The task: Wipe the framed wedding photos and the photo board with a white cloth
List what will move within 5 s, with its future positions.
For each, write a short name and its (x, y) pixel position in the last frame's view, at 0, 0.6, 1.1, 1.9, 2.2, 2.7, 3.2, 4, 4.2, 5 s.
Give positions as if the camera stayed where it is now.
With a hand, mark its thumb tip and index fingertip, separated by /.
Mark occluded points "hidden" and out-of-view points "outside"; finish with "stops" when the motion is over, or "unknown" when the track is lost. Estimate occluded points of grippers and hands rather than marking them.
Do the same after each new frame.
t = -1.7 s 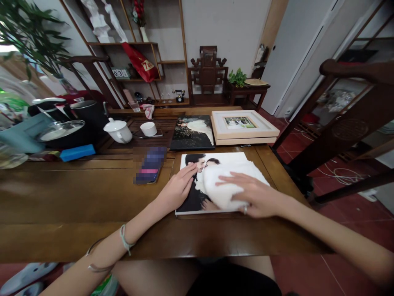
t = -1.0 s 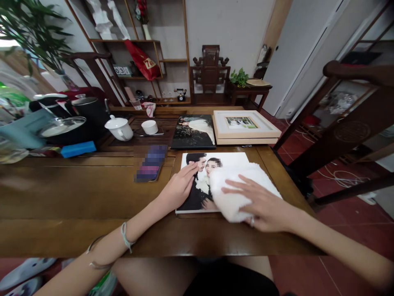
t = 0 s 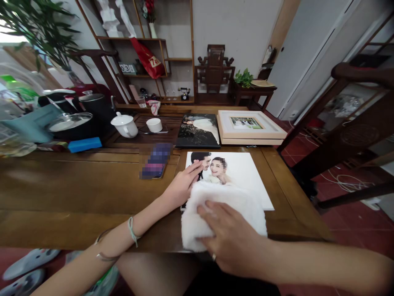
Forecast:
fluffy white cloth: (223, 216) (221, 164) (237, 161) (241, 173) (236, 163) (230, 208) (236, 159) (238, 177) (240, 159) (239, 168)
left hand: (198, 176)/(206, 167) (208, 187)/(208, 169) (207, 185)/(208, 166) (201, 177)/(206, 168) stops
right hand: (205, 244)/(201, 234) (206, 158)/(204, 162) (224, 161)/(218, 161) (233, 183)/(225, 180) (228, 171)/(218, 169) (225, 235)/(214, 228) (229, 170)/(221, 169) (232, 189)/(226, 187) (235, 170)/(230, 167) (242, 182)/(234, 182)

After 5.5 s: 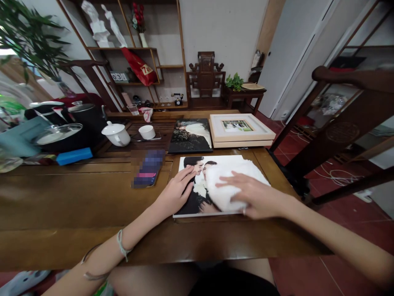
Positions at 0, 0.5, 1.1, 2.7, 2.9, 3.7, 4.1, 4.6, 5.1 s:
fluffy white cloth: (235, 186) (233, 170) (237, 208) (231, 189) (225, 197) (223, 202) (216, 214) (221, 164) (215, 156)
right hand: (242, 208)/(228, 208) (235, 185)/(226, 184) (242, 233)/(230, 231) (226, 202)/(215, 201) (221, 212)/(210, 211) (201, 221)/(199, 206) (179, 235)/(185, 215) (205, 163)/(207, 167) (206, 161)/(208, 165)

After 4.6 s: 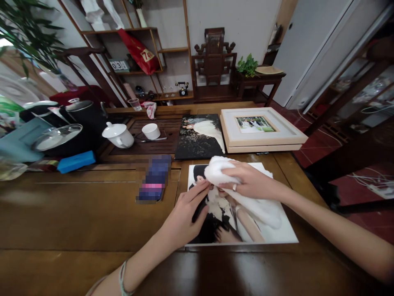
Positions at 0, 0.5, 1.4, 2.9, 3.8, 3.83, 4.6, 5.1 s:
fluffy white cloth: (243, 185) (235, 174) (247, 179) (244, 187) (259, 183) (260, 177) (266, 184) (273, 249)
left hand: (205, 206)/(213, 187) (206, 208)/(213, 188) (201, 199)/(210, 183) (199, 199)/(211, 184) (201, 200)/(212, 186) stops
right hand: (222, 183)/(225, 186) (223, 180)/(226, 184) (234, 199)/(224, 191) (245, 210)/(229, 207) (255, 202)/(242, 198) (256, 198)/(243, 193) (265, 201)/(254, 196) (272, 290)/(263, 287)

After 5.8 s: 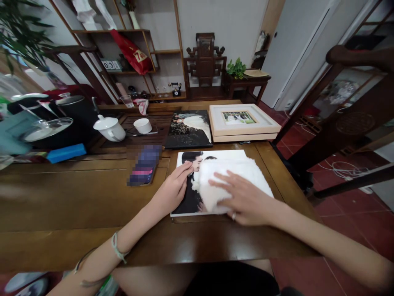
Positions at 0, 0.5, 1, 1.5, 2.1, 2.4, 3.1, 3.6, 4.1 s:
fluffy white cloth: (233, 186) (231, 160) (221, 194) (227, 181) (220, 197) (218, 216) (205, 159) (226, 165) (220, 174)
right hand: (229, 210)/(215, 207) (226, 173)/(217, 168) (219, 218)/(205, 213) (219, 204)/(204, 198) (195, 217)/(192, 208) (195, 242)/(191, 235) (189, 162)/(187, 163) (219, 177)/(209, 174) (212, 192)/(200, 186)

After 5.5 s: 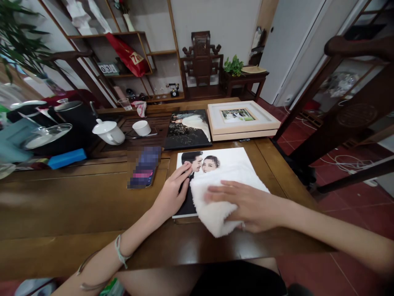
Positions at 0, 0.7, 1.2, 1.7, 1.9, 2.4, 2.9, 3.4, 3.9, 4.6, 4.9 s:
fluffy white cloth: (227, 199) (234, 194) (228, 159) (227, 216) (224, 179) (226, 180) (229, 159) (215, 200) (228, 191) (221, 201) (219, 161)
right hand: (235, 225)/(219, 224) (246, 216)/(231, 219) (224, 171)/(219, 168) (240, 236)/(223, 240) (230, 197)/(219, 196) (230, 202)/(215, 203) (225, 173)/(216, 168) (186, 229)/(188, 213) (227, 214)/(211, 212) (225, 224)/(208, 225) (217, 174)/(206, 173)

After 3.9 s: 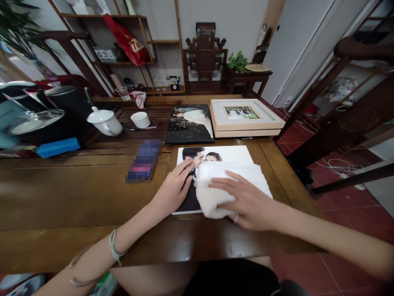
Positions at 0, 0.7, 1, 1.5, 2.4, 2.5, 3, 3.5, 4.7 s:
fluffy white cloth: (231, 189) (224, 199) (224, 158) (226, 201) (232, 211) (232, 212) (238, 219) (233, 159) (214, 185)
left hand: (192, 176)/(198, 163) (189, 178)/(197, 164) (192, 176)/(199, 165) (191, 176)/(197, 165) (192, 176)/(199, 164) (193, 176)/(199, 164) (193, 176)/(199, 164) (193, 177)/(202, 170) (178, 164)/(181, 157)
right hand: (230, 212)/(214, 209) (228, 222)/(210, 223) (220, 171)/(209, 169) (233, 224)/(215, 228) (244, 233)/(229, 240) (244, 231)/(229, 239) (243, 243)/(236, 248) (226, 164)/(222, 163) (210, 209)/(193, 204)

